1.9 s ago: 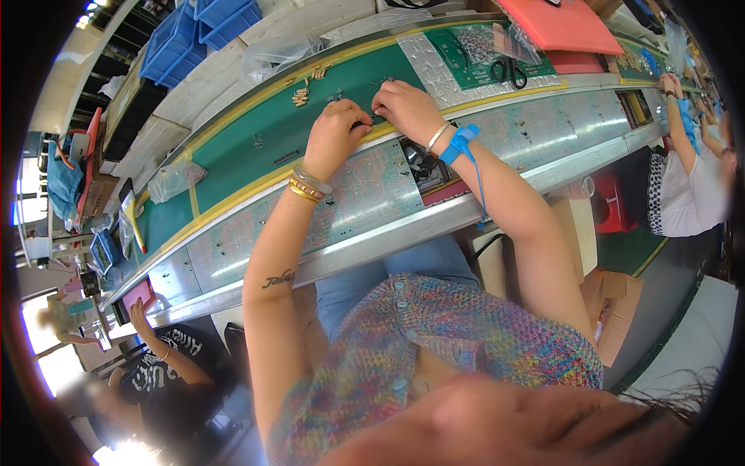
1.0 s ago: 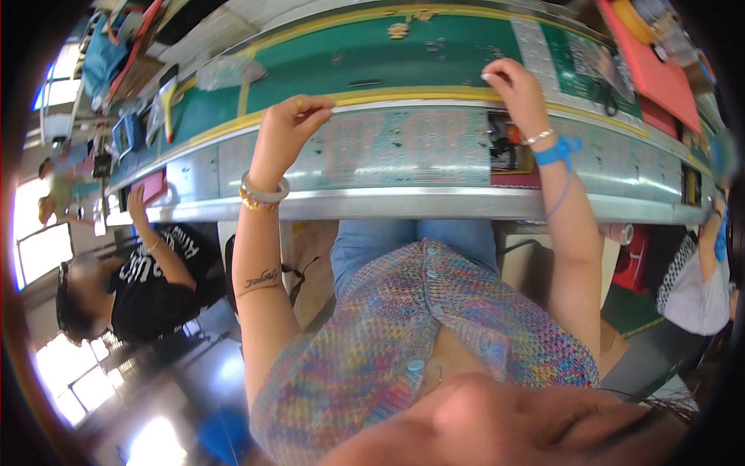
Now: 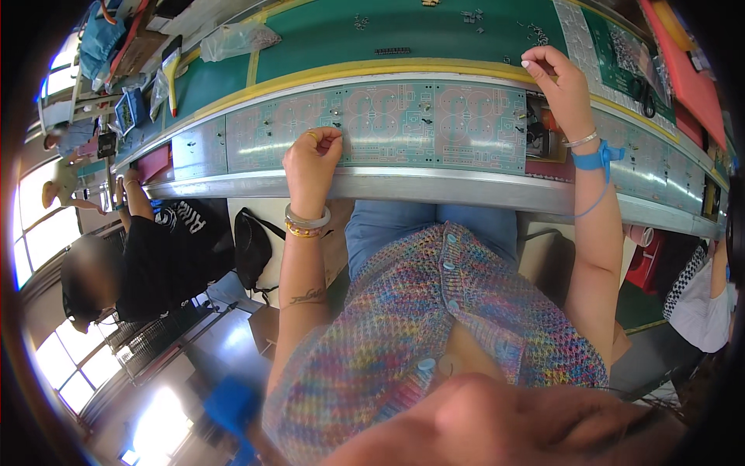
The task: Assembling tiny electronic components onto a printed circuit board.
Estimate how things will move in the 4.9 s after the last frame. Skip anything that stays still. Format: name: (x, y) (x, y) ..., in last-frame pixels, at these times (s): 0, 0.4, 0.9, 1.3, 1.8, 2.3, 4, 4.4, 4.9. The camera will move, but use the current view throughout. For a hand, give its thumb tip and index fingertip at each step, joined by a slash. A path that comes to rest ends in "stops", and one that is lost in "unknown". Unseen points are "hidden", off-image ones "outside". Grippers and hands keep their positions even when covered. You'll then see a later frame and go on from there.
left hand: (339, 141)/(336, 134) (338, 138)/(336, 131) (480, 67)/(481, 57) (500, 58)/(497, 51) (421, 126)/(421, 120) (413, 158)/(414, 153) (276, 144)/(272, 140) stops
right hand: (527, 65)/(527, 60) (528, 64)/(527, 57) (541, 127)/(541, 118) (538, 155)/(539, 145) (529, 152)/(531, 143) (530, 149)/(531, 141) (518, 89)/(516, 81) (518, 87)/(514, 77) (488, 134)/(486, 127)

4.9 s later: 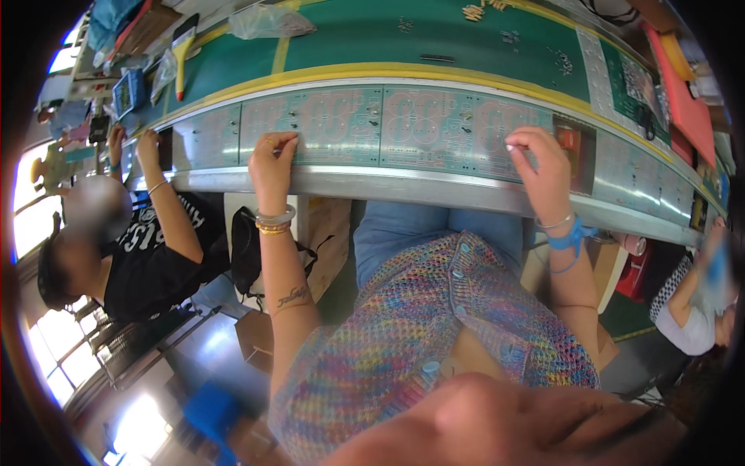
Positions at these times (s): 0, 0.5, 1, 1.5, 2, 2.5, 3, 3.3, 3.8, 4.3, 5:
left hand: (295, 139)/(294, 135) (297, 140)/(292, 130) (296, 140)/(294, 129) (299, 139)/(295, 130) (298, 162)/(290, 145) (463, 75)/(464, 63) (492, 37)/(485, 31) (497, 73)/(497, 66) (458, 127)/(459, 120) (469, 137)/(471, 130) (471, 141)/(472, 135)
right hand: (515, 148)/(514, 141) (485, 151)/(485, 142) (485, 150)/(485, 143) (483, 149)/(483, 141) (531, 66)/(534, 62) (527, 71)/(531, 68) (562, 157)/(566, 152) (557, 158)/(561, 153) (541, 88)/(538, 82) (507, 47)/(511, 44) (523, 72)/(525, 67)

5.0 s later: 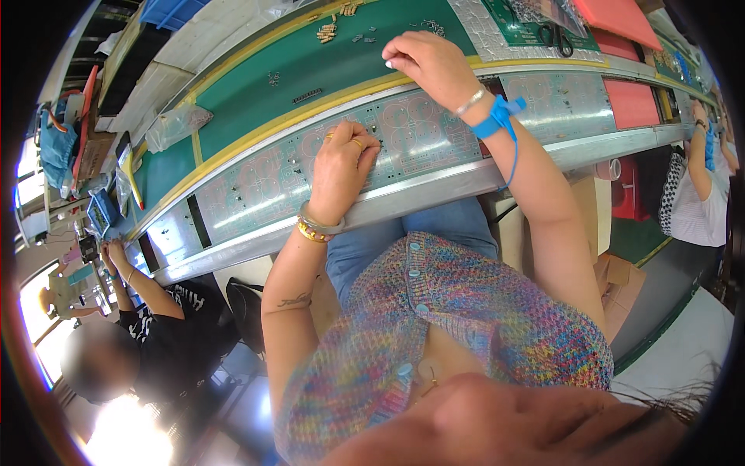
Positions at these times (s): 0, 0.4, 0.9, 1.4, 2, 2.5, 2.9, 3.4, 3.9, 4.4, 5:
left hand: (377, 152)/(375, 146) (381, 152)/(381, 148) (366, 86)/(363, 80) (376, 39)/(371, 35) (257, 195)/(258, 186) (257, 210)/(256, 205) (250, 206)/(248, 201) (247, 198)/(246, 193) (246, 201)/(243, 195) (251, 142)/(247, 139) (282, 81)/(280, 77)
right hand: (393, 63)/(394, 57) (436, 114)/(434, 104) (450, 143)/(446, 134) (426, 158)/(424, 151) (322, 169)/(319, 163) (321, 167)/(320, 163) (326, 177)/(320, 170) (366, 196)/(359, 191) (372, 145)/(368, 138) (341, 38)/(334, 35) (393, 90)/(379, 83)

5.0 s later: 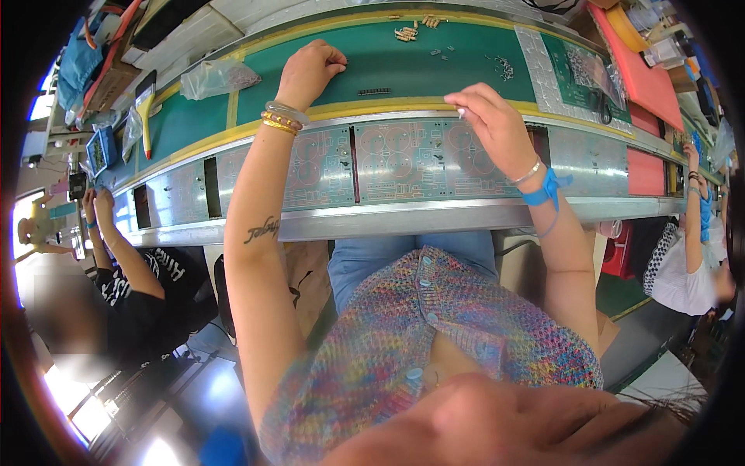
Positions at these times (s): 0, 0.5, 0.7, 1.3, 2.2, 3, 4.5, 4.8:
small gold cylindrical component: (459, 110) (527, 107) (531, 107) (533, 99) (504, 136) (503, 138) hidden hidden
left hand: (342, 67)/(340, 62) (403, 120)/(402, 113) (467, 183)/(470, 176) (489, 187)/(492, 182) (454, 183)/(460, 176) (386, 191)/(388, 184) (348, 52)/(342, 50) (344, 55)/(338, 51)
right hand: (463, 113)/(453, 103) (536, 115)/(531, 106) (542, 111)/(537, 100) (549, 107)/(550, 99) (520, 141)/(519, 131) (488, 189)/(486, 185) (427, 70)/(429, 68) (459, 138)/(459, 129)

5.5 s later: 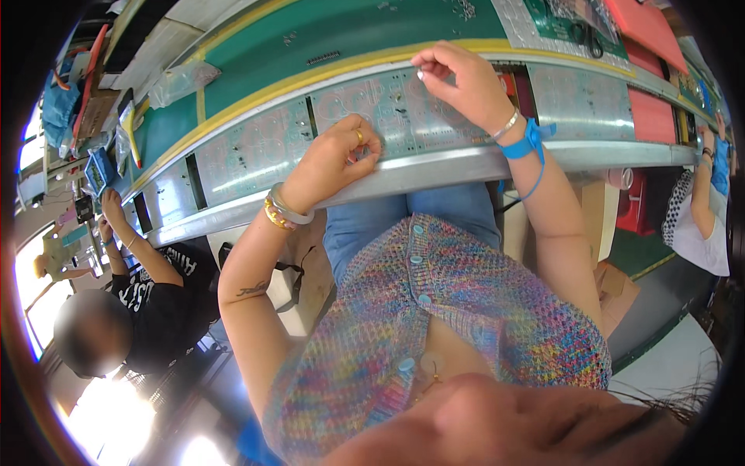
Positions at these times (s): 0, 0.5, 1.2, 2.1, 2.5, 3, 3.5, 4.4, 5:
green printed circuit board: (402, 112) (402, 112) (402, 112) (402, 112) (402, 112) (402, 112) (394, 111) (357, 115) (357, 115)
small gold cylindrical component: (417, 70) (413, 63) (407, 71) (395, 93) (395, 93) (395, 93) hidden hidden hidden
left hand: (375, 159)/(373, 152) (381, 157)/(382, 149) (387, 151)/(390, 145) (272, 179)/(249, 161) (281, 179)/(254, 161) (286, 181)/(255, 161) (290, 180)/(261, 158) (281, 61)/(277, 55) (284, 52)/(279, 49)
right hand: (425, 77)/(419, 65) (423, 73)/(413, 56) (418, 73)/(410, 62) (386, 145)/(390, 138) (389, 147)/(388, 140) (389, 151)/(387, 146) (382, 139)/(388, 128) (357, 33)/(347, 31) (394, 90)/(383, 81)

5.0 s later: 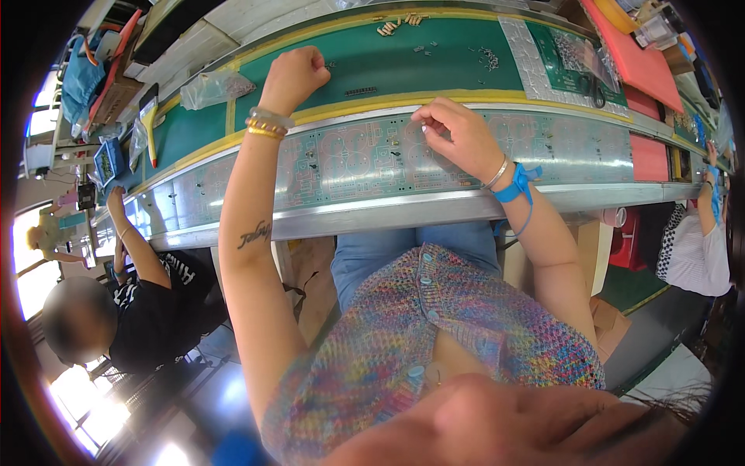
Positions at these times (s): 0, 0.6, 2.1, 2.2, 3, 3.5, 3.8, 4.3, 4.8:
green printed circuit board: (215, 189) (215, 189) (215, 189) (215, 189) (215, 189) (215, 189) (258, 175) (261, 172) (230, 182)
small gold cylindrical component: (419, 122) (414, 120) (408, 118) (408, 116) (400, 137) (400, 137) hidden hidden hidden
left hand: (322, 76)/(317, 71) (347, 184)/(350, 176) (375, 192)/(380, 186) (375, 193)/(381, 186) (263, 200)/(242, 188) unknown
right hand: (429, 130)/(420, 121) (424, 130)/(414, 118) (418, 126)/(410, 114) (418, 126)/(410, 113) (388, 184)/(388, 178) (389, 186)/(383, 182) (393, 172)/(387, 164) (394, 28)/(397, 26) (410, 87)/(395, 82)

